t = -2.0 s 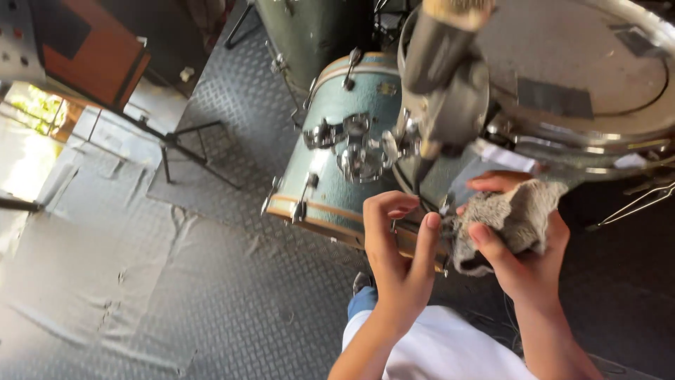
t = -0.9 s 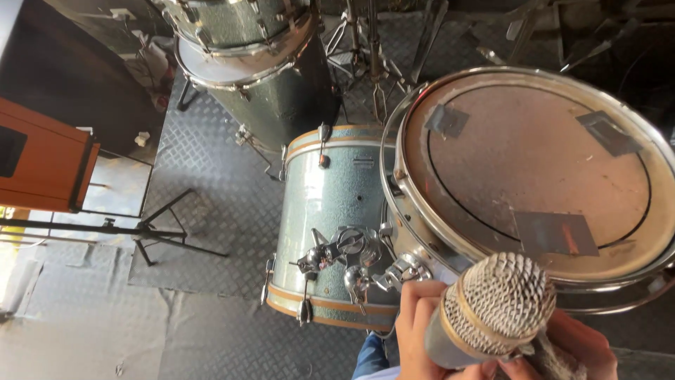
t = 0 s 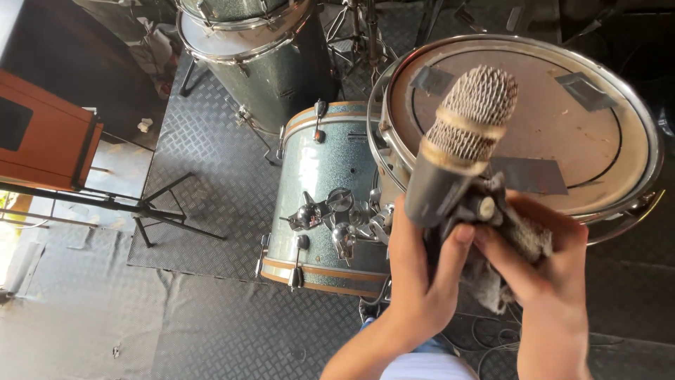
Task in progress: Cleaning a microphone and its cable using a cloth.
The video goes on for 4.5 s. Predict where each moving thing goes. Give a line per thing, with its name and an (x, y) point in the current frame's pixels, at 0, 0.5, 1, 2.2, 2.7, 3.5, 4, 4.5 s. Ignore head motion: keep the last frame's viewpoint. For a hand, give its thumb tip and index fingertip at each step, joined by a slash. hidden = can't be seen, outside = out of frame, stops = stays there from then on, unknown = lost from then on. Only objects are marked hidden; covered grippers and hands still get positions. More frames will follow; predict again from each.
gray cleaning cloth: (504, 248) (518, 288) (511, 266) (531, 314) (471, 335) (530, 265) (542, 310) (576, 291)
gray microphone with mesh grille: (461, 148) (476, 230) (459, 189) (419, 176) (453, 270) (514, 150) (493, 184) (508, 230)
left hand: (467, 233)/(448, 188) (480, 276)/(457, 238) (465, 246)/(448, 203) (475, 262)/(439, 214) (458, 271)/(436, 226) (489, 259)/(481, 215) (467, 287)/(452, 252) (545, 292)/(452, 225)
right hand: (482, 245)/(481, 211) (483, 281)/(485, 245) (474, 263)/(480, 226) (507, 315)/(510, 267) (440, 313)/(478, 254) (496, 236)/(506, 196) (568, 302)/(543, 255) (560, 303)/(579, 252)

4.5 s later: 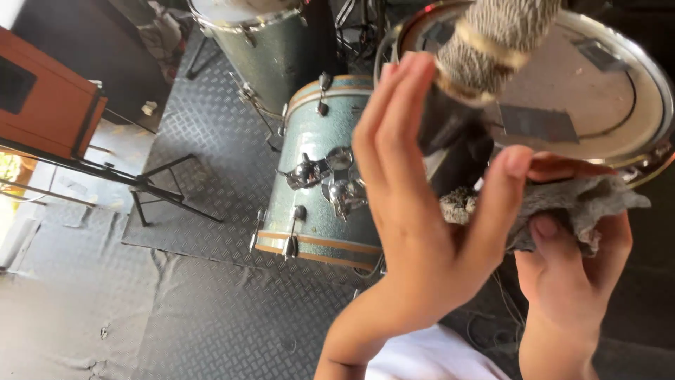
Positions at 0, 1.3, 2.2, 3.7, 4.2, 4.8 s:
gray cleaning cloth: (559, 209) (450, 66) (591, 66) (446, 152) (540, 283) (454, 264)
gray microphone with mesh grille: (480, 69) outside (472, 52) (467, 102) (484, 155) (467, 143)
left hand: (518, 150)/(421, 66) (431, 105)/(399, 53) (462, 114)/(432, 51) (380, 177)/(440, 157) (402, 188)/(438, 180) (395, 297)/(406, 282)
right hand: (542, 224)/(564, 169) (422, 89)/(447, 8) (524, 51)/(600, 3) (335, 134)/(412, 109) (533, 281)/(576, 245) (434, 274)/(447, 227)

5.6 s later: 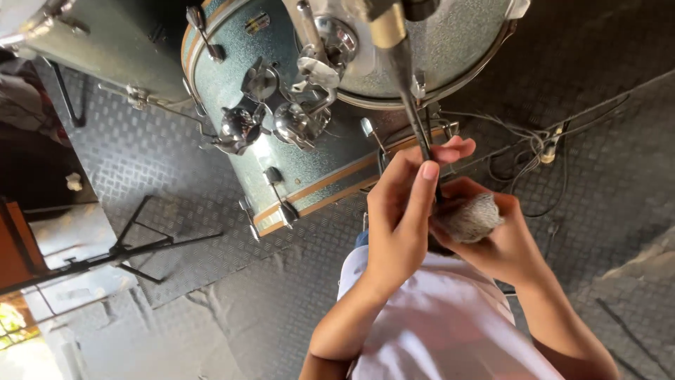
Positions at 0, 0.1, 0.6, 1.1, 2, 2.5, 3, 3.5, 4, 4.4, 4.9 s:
gray cleaning cloth: (466, 220) (518, 205) (500, 159) (519, 167) (491, 195) (499, 226) (408, 299) (340, 354) outside outside outside
black microphone cable: (424, 148) (443, 146) (456, 130) (469, 124) (484, 118) (471, 73) (471, 73) (471, 73) (471, 73) hidden hidden
left hand: (435, 168)/(458, 154) (458, 173)/(478, 147) (498, 208)/(508, 214) (438, 209)/(434, 176) (450, 237)/(420, 198) (470, 234)/(441, 202) (387, 298)/(382, 270) (316, 348)/(320, 318) outside/(292, 351) outside/(283, 371) outside
right hand: (437, 231)/(439, 206) (467, 220)/(472, 187) (504, 180)/(435, 139) (504, 188)/(489, 173) (468, 216)/(452, 178) (468, 233)/(484, 185) (405, 308)/(369, 280) (339, 360)/(302, 336) outside/(275, 368) outside outside

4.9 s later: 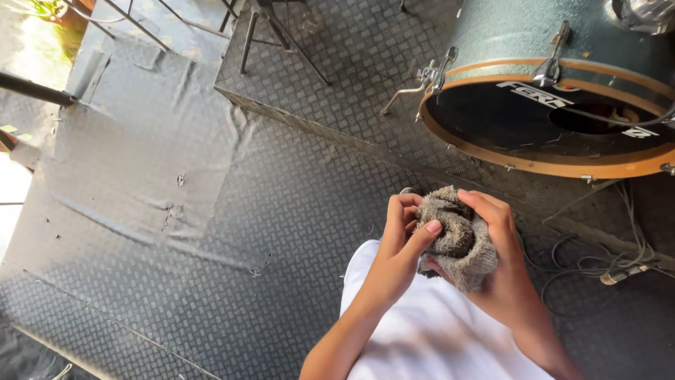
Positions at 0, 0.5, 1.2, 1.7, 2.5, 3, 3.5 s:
gray cleaning cloth: (456, 237) (360, 257) (165, 193) (129, 74) outside outside outside
left hand: (432, 226)/(427, 203) (335, 251)/(342, 232) (144, 189)/(169, 177) (108, 71)/(138, 69) outside outside outside
right hand: (429, 266)/(462, 195) (345, 286)/(350, 220) (159, 221)/(146, 161) (131, 104)/(106, 35) (108, 4)/outside outside outside

